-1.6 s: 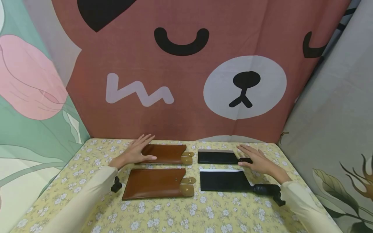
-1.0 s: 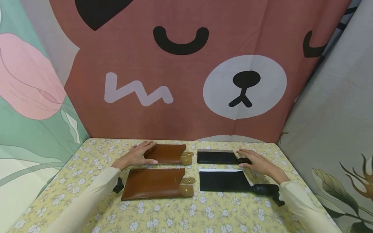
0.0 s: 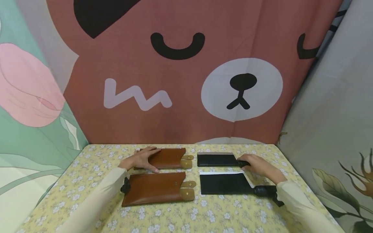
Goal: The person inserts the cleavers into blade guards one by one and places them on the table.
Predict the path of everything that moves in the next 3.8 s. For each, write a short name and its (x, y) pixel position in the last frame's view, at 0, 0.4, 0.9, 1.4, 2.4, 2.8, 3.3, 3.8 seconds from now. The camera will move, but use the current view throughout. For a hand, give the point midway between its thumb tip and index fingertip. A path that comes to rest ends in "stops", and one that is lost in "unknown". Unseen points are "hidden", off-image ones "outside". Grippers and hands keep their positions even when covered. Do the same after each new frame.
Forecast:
narrow black cleaver: (226, 161) (226, 160) (225, 160) (221, 158) (213, 158) (210, 159) (206, 158) (206, 159)
right hand: (241, 166) (240, 166) (240, 165) (237, 164) (227, 163) (223, 164) (219, 164) (223, 165)

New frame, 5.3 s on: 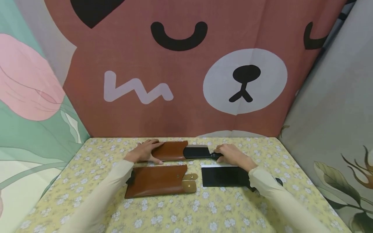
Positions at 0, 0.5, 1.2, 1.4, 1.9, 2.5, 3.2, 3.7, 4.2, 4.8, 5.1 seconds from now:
narrow black cleaver: (200, 153) (200, 153) (196, 153) (195, 153) (193, 153) (191, 153) stops
right hand: (216, 159) (216, 158) (211, 158) (210, 158) (207, 159) (202, 159) (197, 159) (197, 159) (195, 158) stops

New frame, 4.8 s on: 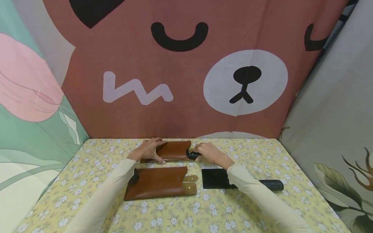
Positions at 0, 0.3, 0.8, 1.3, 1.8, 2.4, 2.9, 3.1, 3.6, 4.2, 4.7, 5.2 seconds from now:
wide black cleaver: (224, 179) (224, 179) (224, 179) (224, 179) (224, 179) (224, 179) (224, 179) (224, 179) (224, 179) (224, 179) (224, 179) (248, 179)
right hand: (195, 159) (195, 158) (195, 157) (197, 156) (206, 157) (216, 159) (226, 162) (229, 164) (235, 167) (241, 172) (254, 185) (259, 190)

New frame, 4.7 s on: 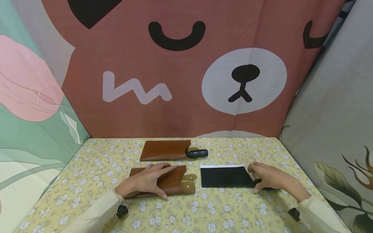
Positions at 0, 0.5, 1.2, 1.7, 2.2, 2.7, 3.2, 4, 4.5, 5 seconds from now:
wide black cleaver: (238, 177) (238, 177) (236, 174) (229, 173) (224, 173) (222, 172) (220, 173) (217, 173) (213, 174) (212, 175)
wide brown leather blade guard: (158, 181) (158, 180) (159, 176) (161, 174) (161, 173) (162, 173) stops
left hand: (173, 182) (173, 181) (174, 176) (174, 174) unknown
right hand: (252, 184) (257, 189) (255, 186) (247, 184) (241, 183) (240, 182) (238, 183) (233, 184) stops

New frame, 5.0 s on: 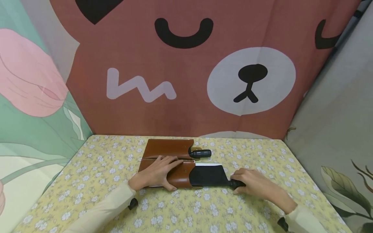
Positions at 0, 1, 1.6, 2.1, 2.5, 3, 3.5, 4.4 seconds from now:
wide black cleaver: (216, 176) (210, 176) (207, 175) (204, 175) (203, 176) (200, 176) (199, 177) (198, 179)
right hand: (234, 187) (230, 186) (226, 185) (224, 186) (222, 186) (218, 186) (214, 187) (211, 186)

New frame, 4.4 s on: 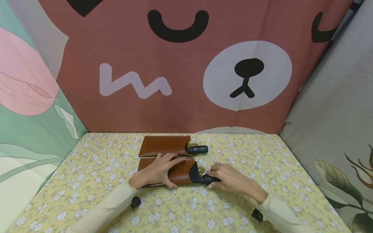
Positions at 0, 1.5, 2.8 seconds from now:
right hand: (208, 182) (203, 184) (208, 175)

